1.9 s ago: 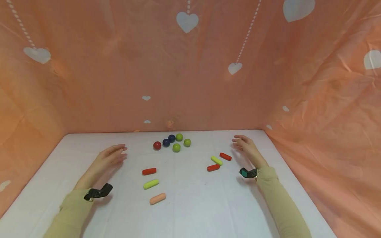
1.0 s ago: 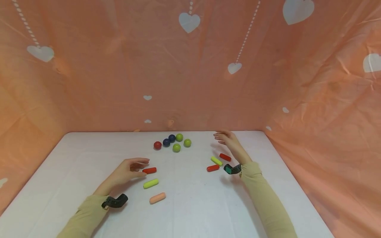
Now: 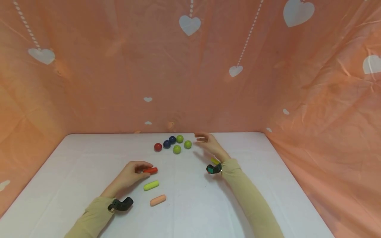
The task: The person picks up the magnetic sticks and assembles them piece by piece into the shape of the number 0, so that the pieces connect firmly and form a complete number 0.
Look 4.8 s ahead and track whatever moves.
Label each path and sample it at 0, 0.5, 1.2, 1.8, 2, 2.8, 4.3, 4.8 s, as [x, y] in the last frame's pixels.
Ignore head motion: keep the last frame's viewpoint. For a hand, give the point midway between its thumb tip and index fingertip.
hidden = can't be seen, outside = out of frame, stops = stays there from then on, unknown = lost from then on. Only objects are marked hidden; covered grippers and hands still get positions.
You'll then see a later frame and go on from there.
red magnetic stick: [151, 171] [151, 169] [150, 169] [158, 161] [166, 159] [179, 162] stops
green magnetic ball: [188, 144] [188, 144] [189, 146] [195, 152] [196, 155] [192, 161] stops
left hand: [149, 171] [149, 170] [148, 169] [156, 162] [163, 161] [176, 163] [174, 161] [163, 153]
right hand: [193, 139] [184, 143] [184, 146] [192, 151] [193, 155] [188, 161] stops

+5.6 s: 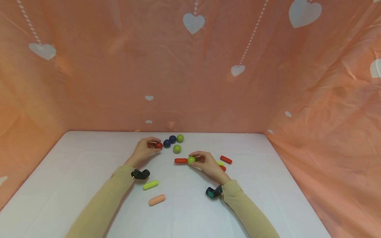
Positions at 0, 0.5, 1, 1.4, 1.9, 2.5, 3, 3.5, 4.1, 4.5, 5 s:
red magnetic ball: [158, 145] [157, 151] [163, 162] [168, 162] stops
yellow-green magnetic stick: [151, 185] [151, 185] [151, 185] [151, 185] [151, 185] [151, 185] [151, 185] [151, 185] [158, 180] [163, 172] [167, 170]
left hand: [158, 145] [157, 151] [161, 161] [167, 162] [167, 161] [160, 160] [149, 177] [152, 185] [157, 180] [160, 171] [165, 170]

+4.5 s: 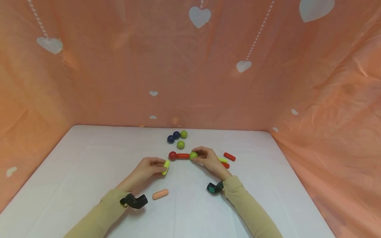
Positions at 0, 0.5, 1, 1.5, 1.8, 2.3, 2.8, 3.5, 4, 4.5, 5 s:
dark blue magnetic ball: [171, 139] [171, 139] [171, 139] [171, 139] [171, 139] [171, 139] [171, 139] [172, 138] [166, 141] [164, 159] [169, 173]
left hand: [164, 166] [168, 165] [170, 164] [170, 164] [168, 165] [162, 148] [168, 138] [171, 139] [165, 140] [162, 158] [167, 172]

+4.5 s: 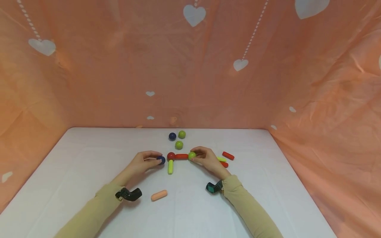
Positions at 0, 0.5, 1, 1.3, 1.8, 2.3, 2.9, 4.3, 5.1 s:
dark blue magnetic ball: [161, 160] [166, 174] [168, 175] [168, 176] [167, 176] [166, 176] [169, 176] [170, 176] [170, 173]
left hand: [159, 159] [165, 172] stops
right hand: [189, 155] [188, 156] [186, 153] [179, 150] [168, 153] [167, 155] [166, 155] [189, 154] [188, 153]

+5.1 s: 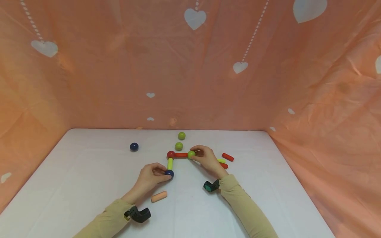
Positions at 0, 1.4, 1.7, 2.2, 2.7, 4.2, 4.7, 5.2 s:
peach magnetic stick: [159, 196] [160, 196] [161, 193] [167, 189] stops
left hand: [166, 175] [161, 195] [162, 193] [165, 187] [167, 184] [128, 143] [131, 146] [135, 147]

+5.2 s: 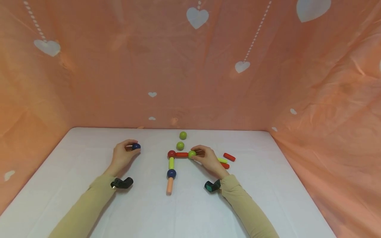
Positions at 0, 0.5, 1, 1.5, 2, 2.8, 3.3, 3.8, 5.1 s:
dark blue magnetic ball: [136, 147] [149, 169] [160, 198] [167, 200] stops
left hand: [136, 146] [148, 167] [160, 197] [166, 199] [167, 190] [168, 182] stops
right hand: [188, 154] [189, 154] [188, 154] [188, 154] [188, 155] [188, 155] [188, 154] [188, 154] [220, 166]

